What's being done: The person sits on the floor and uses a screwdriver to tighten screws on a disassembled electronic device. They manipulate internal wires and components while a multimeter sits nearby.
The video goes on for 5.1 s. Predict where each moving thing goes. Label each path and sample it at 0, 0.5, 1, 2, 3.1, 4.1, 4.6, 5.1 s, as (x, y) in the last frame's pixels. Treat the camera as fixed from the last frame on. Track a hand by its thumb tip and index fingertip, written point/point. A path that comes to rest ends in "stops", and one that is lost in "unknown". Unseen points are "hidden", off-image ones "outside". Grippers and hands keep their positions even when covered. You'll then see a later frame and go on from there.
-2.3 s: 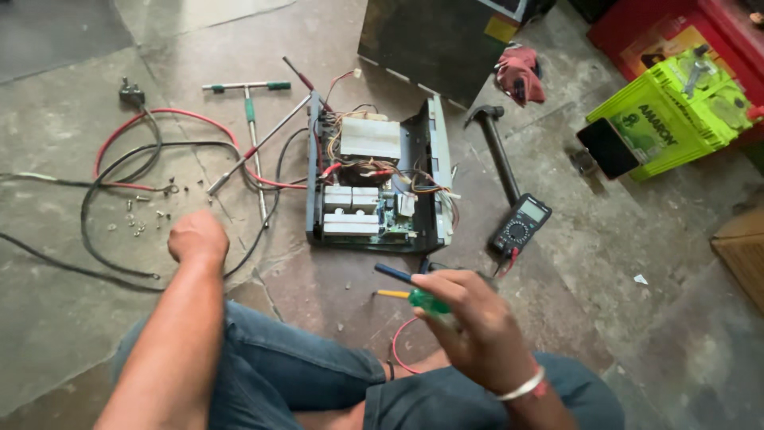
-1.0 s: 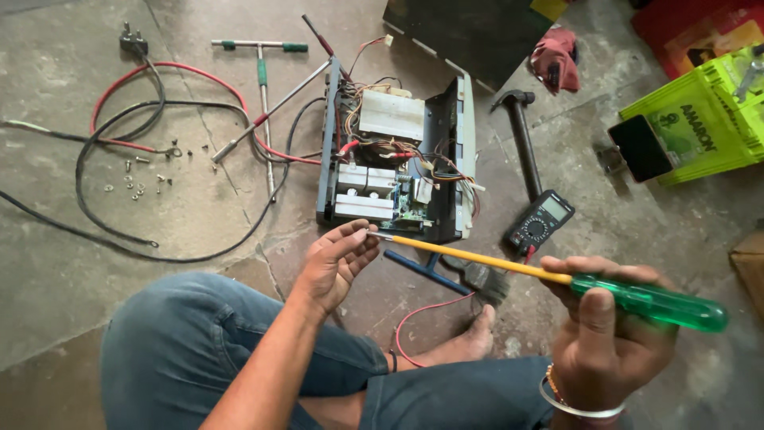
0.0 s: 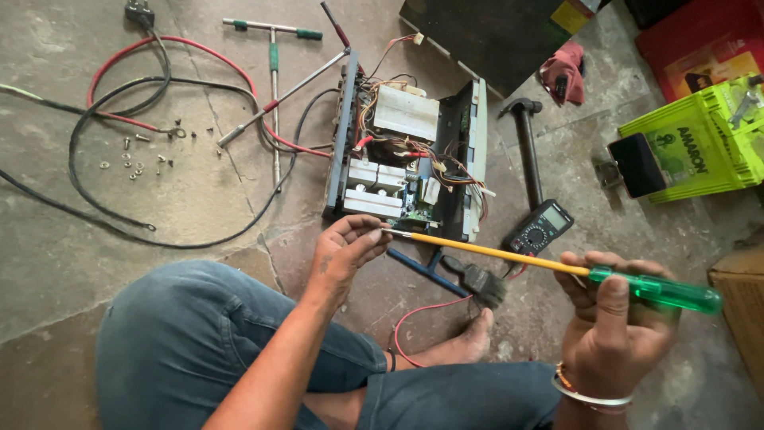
screwdriver with green handle and yellow shaft: (571, 269) (567, 259) (529, 260) (459, 258) (453, 223) (415, 231) (402, 233) (404, 216)
left hand: (376, 234)/(377, 222) (373, 232)/(377, 219) (367, 228)/(373, 230) (354, 239)/(353, 226) (357, 241)/(355, 226) (364, 241)/(360, 225) (374, 242)/(361, 223) (322, 209)/(331, 204)
right hand: (615, 276)/(630, 265) (615, 266)/(629, 255) (563, 269)/(578, 257) (476, 270)/(493, 258) (474, 223)/(482, 212) (411, 236)/(423, 220) (393, 229)/(405, 221) (392, 217)/(388, 206)

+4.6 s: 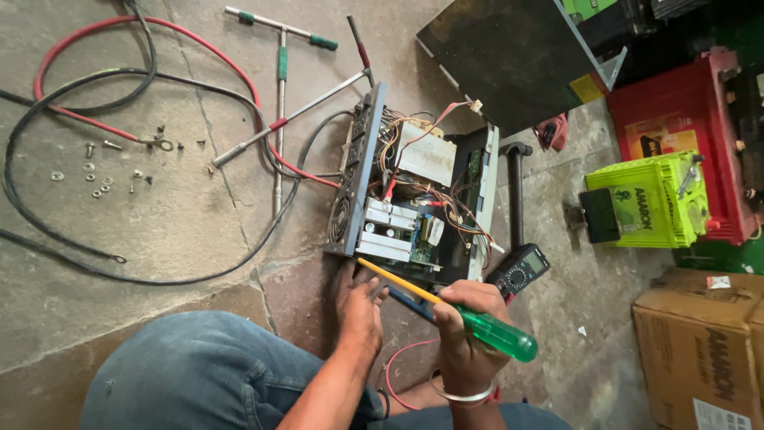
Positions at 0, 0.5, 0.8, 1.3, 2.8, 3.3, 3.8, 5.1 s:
screwdriver with green handle and yellow shaft: (449, 308) (447, 286) (442, 272) (443, 269) (439, 274) (431, 274) (434, 260) (448, 252)
open inverter chassis with transformer and wires: (415, 192) (423, 190) (433, 189) (428, 186) stops
left hand: (374, 281)/(360, 255) (341, 252)/(349, 246) (400, 280)/(408, 255) (389, 266)/(390, 263) (356, 245)/(378, 227) (379, 264)/(394, 253) (388, 260)/(401, 244) (391, 248)/(399, 236)
right hand: (441, 304)/(452, 294) (435, 286)/(429, 270) (426, 274)/(422, 261) (419, 273)/(416, 260) (407, 277)/(417, 268) (396, 271)/(416, 265) (410, 270)/(410, 258) (426, 262)/(428, 249)

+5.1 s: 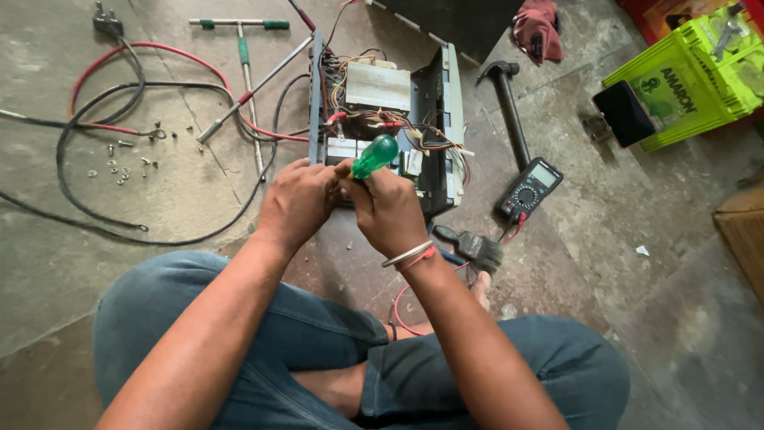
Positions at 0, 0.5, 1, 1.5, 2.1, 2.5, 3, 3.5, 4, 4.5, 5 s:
screwdriver with green handle and yellow shaft: (364, 166) (362, 146) (360, 139) (352, 138) (346, 142) (339, 146) (348, 149) (345, 147) (330, 149) (339, 156) (352, 150)
left hand: (338, 186)/(344, 173) (332, 184)/(343, 174) (333, 186)/(340, 178) (333, 189)/(336, 184) (328, 190)/(341, 181) (327, 197)/(341, 184) (335, 195)/(343, 184) (335, 191)/(333, 186) (336, 196)/(333, 190) (330, 193)/(332, 185) (329, 193)/(336, 187)
right hand: (347, 181)/(341, 168) (342, 167)/(348, 156) (338, 167)/(341, 150) (327, 164)/(335, 157) (324, 174)/(330, 156) (319, 178)/(319, 158) (326, 174)/(325, 164) (325, 169)/(327, 154) (315, 169)/(311, 155) (318, 171)/(309, 153) (331, 168)/(332, 153)

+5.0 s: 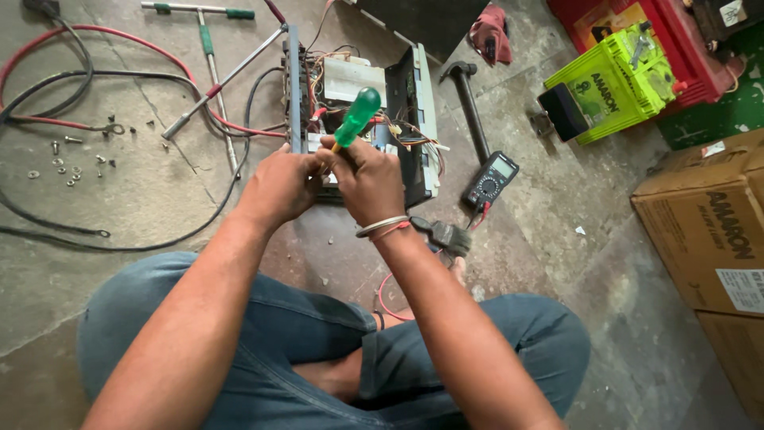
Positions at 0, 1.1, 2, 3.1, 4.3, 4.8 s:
screwdriver with green handle and yellow shaft: (345, 136) (394, 133) (391, 232) (392, 230) (344, 282) (353, 287)
left hand: (314, 179)/(320, 174) (322, 185)/(333, 163) (15, 26)/(48, 43) (78, 70)/(85, 78) (173, 189)/(168, 183) (382, 192)/(376, 189)
right hand: (324, 153)/(325, 139) (368, 142)/(368, 135) (400, 245)/(410, 239) (393, 242)/(402, 236) (356, 283)/(362, 277) (359, 237)/(360, 230)

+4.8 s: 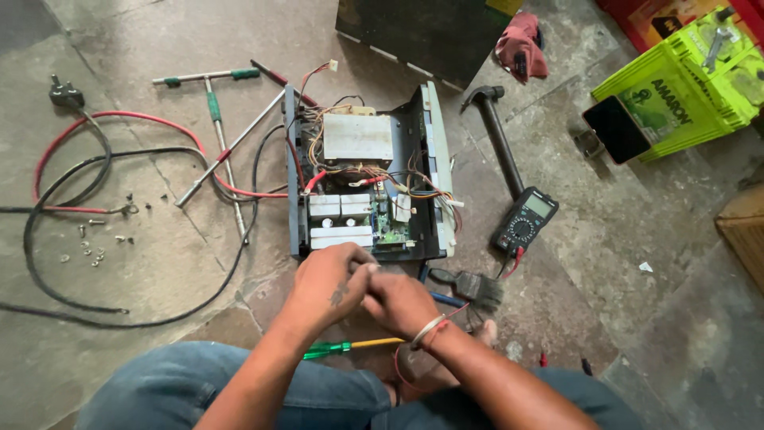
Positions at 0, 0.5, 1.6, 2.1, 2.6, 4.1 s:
open inverter chassis with transformer and wires: (368, 173) (368, 173) (362, 178) (346, 189) (352, 223) (347, 231)
left hand: (375, 268)/(370, 260) (381, 246)/(389, 250) (266, 179)/(270, 171) (252, 161)/(255, 154) (246, 223)/(252, 216) (212, 134)/(231, 122)
right hand: (364, 302)/(366, 293) (391, 245)/(392, 236) (452, 106)/(445, 106) (434, 110)/(426, 112) (435, 130)/(428, 134) (400, 205)/(398, 204)

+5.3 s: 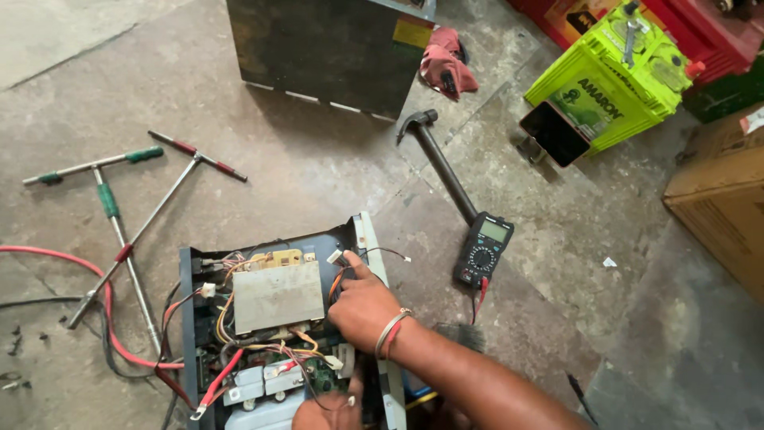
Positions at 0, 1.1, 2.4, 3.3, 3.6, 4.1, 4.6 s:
left hand: (348, 394)/(350, 371) (339, 379)/(348, 367) (351, 374)/(352, 382) (340, 381)/(341, 382) (340, 383)/(341, 383) (342, 378)/(340, 383) (346, 375)/(342, 375)
right hand: (346, 317)/(351, 324) (348, 314)/(352, 321) (341, 346)/(344, 341) (340, 334)/(347, 336) (339, 332)/(346, 335) (336, 328)/(343, 328) (348, 328)/(351, 327)

